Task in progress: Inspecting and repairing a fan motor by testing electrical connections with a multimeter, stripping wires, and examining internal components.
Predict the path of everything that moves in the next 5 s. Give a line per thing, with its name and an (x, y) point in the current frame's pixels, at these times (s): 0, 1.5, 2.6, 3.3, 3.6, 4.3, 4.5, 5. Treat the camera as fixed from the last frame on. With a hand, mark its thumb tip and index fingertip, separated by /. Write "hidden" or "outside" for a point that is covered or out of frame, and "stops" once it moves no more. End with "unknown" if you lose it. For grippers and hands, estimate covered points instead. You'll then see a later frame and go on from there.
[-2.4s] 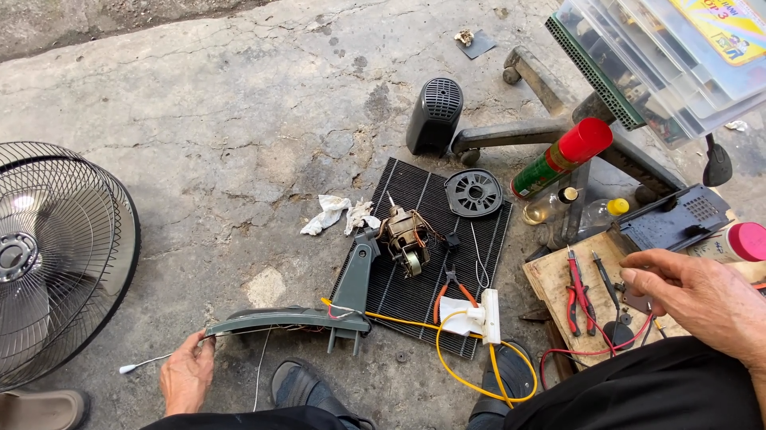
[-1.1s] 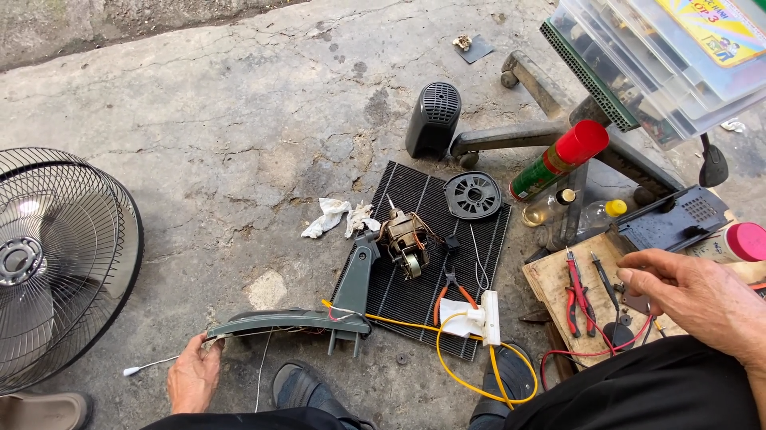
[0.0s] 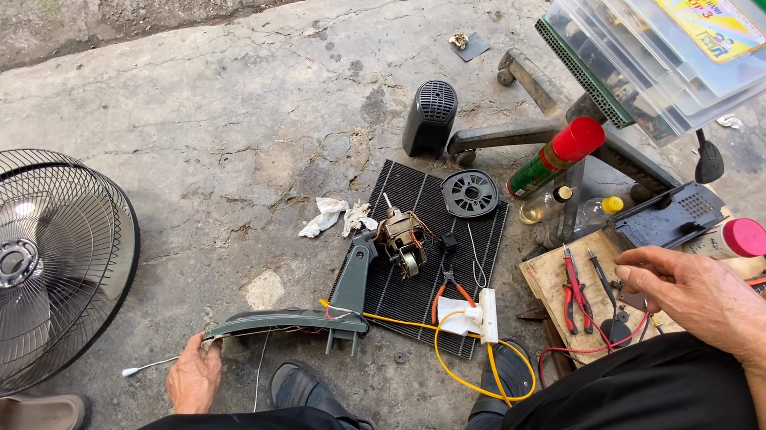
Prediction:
white power strip: (488, 314) (488, 314) (488, 314) (459, 312) (451, 318) (437, 353) (431, 357) (431, 357)
white electrical plug: (473, 315) (473, 315) (473, 315) (442, 315) (438, 319) (374, 328) stops
left hand: (215, 342)/(207, 335) (207, 347)/(204, 339) (467, 319)/(478, 322) (428, 307)/(442, 313) (426, 310)/(439, 309) (383, 338)/(374, 360) (385, 339)/(373, 349) (400, 247)/(395, 250)
right hand: (630, 277)/(624, 276) (635, 275)/(631, 274) (514, 296)/(512, 297) (450, 337)/(467, 312) (441, 343)/(460, 317) (451, 381)/(468, 369) (435, 321)/(442, 316) (446, 276)/(440, 272)

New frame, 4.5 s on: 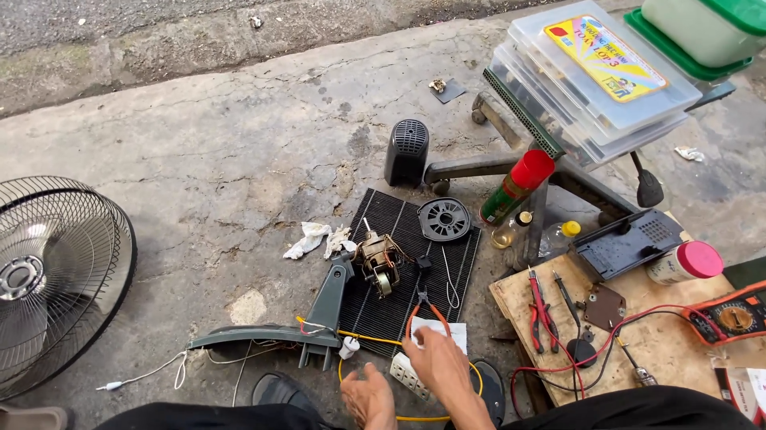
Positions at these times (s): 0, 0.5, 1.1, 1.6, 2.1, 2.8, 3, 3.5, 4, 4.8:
small black wired capacitor: (424, 263) (424, 263) (419, 282) (414, 300) (426, 285) (398, 281) hidden hidden hidden (402, 310)
left hand: (368, 365)/(357, 375) (374, 272)/(371, 275) (382, 259)/(375, 277) (372, 243)/(373, 249) (363, 267)/(356, 262) (378, 258)/(388, 256) (377, 265)/(380, 261) (368, 269)/(368, 265) (377, 271)/(381, 266) (383, 261)/(386, 264)
right hand: (409, 343)/(418, 339) (418, 298)/(413, 295) (414, 291)/(413, 276) (418, 280)/(417, 284) (432, 267)/(429, 266) (399, 263)/(396, 260) (376, 288)/(375, 272) (365, 292)/(364, 281) (391, 267)/(381, 269) (394, 278)/(388, 286)

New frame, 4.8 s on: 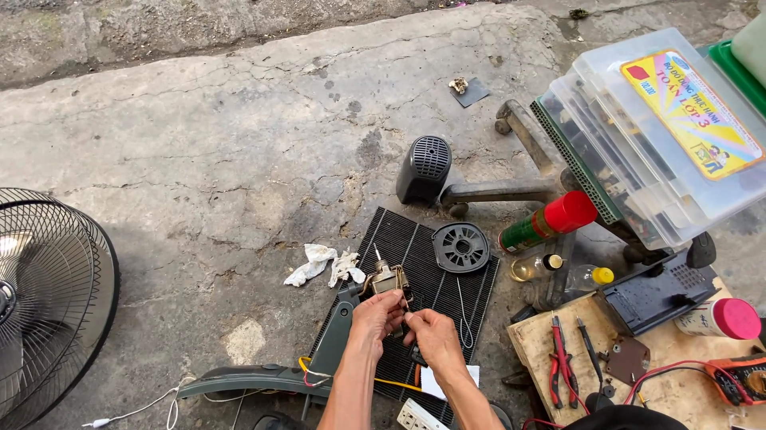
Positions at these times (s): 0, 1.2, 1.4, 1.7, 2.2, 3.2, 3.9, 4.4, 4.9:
small black wired capacitor: (419, 356) hidden hidden hidden hidden (409, 341) (405, 344) hidden hidden
left hand: (396, 291)/(399, 295) (397, 278)/(401, 280) (393, 274)/(398, 279) (391, 287)/(396, 293) (393, 283)/(395, 286) (396, 284)/(398, 286) (387, 271)/(390, 277) (388, 276)/(390, 277) (384, 274)/(386, 272)
right hand: (410, 317)/(403, 324) (407, 309)/(403, 318) (406, 308)/(403, 321) (407, 309)/(401, 320) (402, 306)/(398, 318) (405, 301)/(398, 313) (403, 306)/(396, 316) (410, 307)/(407, 296) (398, 304)/(393, 314)

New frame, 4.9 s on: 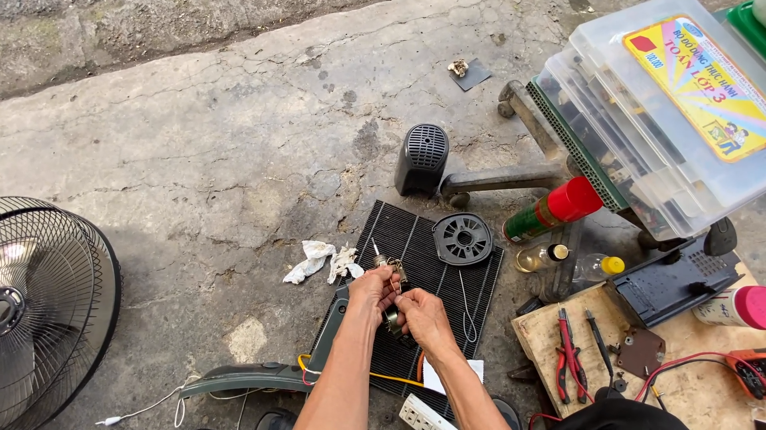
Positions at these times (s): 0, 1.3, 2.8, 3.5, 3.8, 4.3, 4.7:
metal fan motor: (389, 279) (387, 279) (396, 282) (397, 277) (402, 277) (401, 278) (401, 293)
left hand: (387, 268)/(389, 266) (395, 275)/(395, 276) (404, 262)/(408, 266) (402, 278)/(397, 280) (417, 273)/(404, 278) (416, 273)/(401, 278) (404, 281)/(403, 280)
right hand: (400, 299)/(395, 309) (400, 292)/(402, 296) (408, 294)/(403, 302) (409, 296)/(410, 305) (408, 297)/(410, 304) (407, 298)/(410, 305) (455, 304)/(453, 316)

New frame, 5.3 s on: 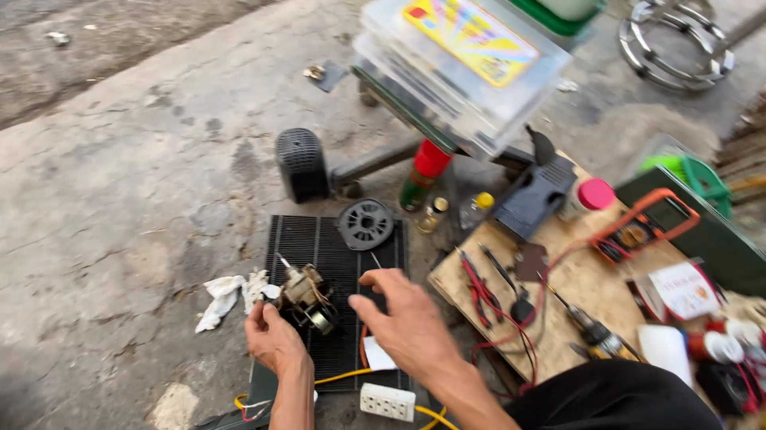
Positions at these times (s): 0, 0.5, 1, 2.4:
yellow and black cordless drill: (606, 342) (606, 342) (586, 338) hidden
left hand: (269, 305)/(266, 300) (390, 260)/(391, 260) (487, 178)/(462, 195) (551, 211)/(528, 219)
right hand: (363, 302)/(368, 284) (633, 350)/(631, 336) (566, 357)/(572, 367) unknown

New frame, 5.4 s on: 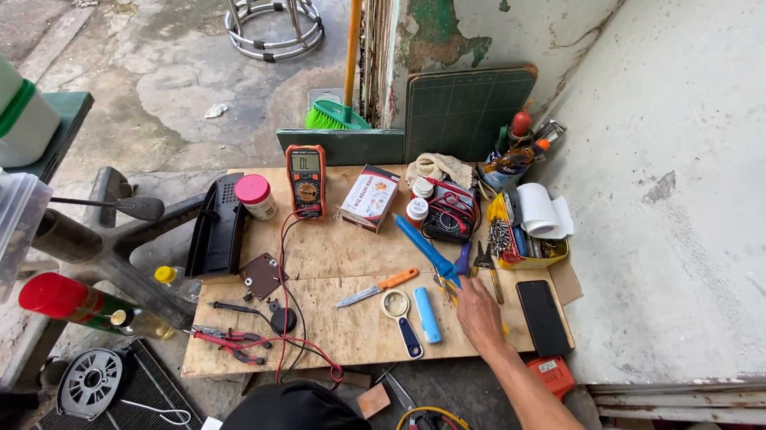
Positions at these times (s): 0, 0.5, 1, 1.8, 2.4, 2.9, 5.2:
metal fan motor: outside outside outside outside outside outside (373, 299)
gray-green fan stand: hidden hidden hidden outside outside outside (327, 395)
blue desoldering pump: (436, 256) (483, 281) stops
right hand: (461, 296)/(460, 280) (447, 306)/(458, 282) (406, 311)/(408, 287) (292, 429)/(288, 406) (336, 416)/(329, 395) outside/(382, 404) unknown

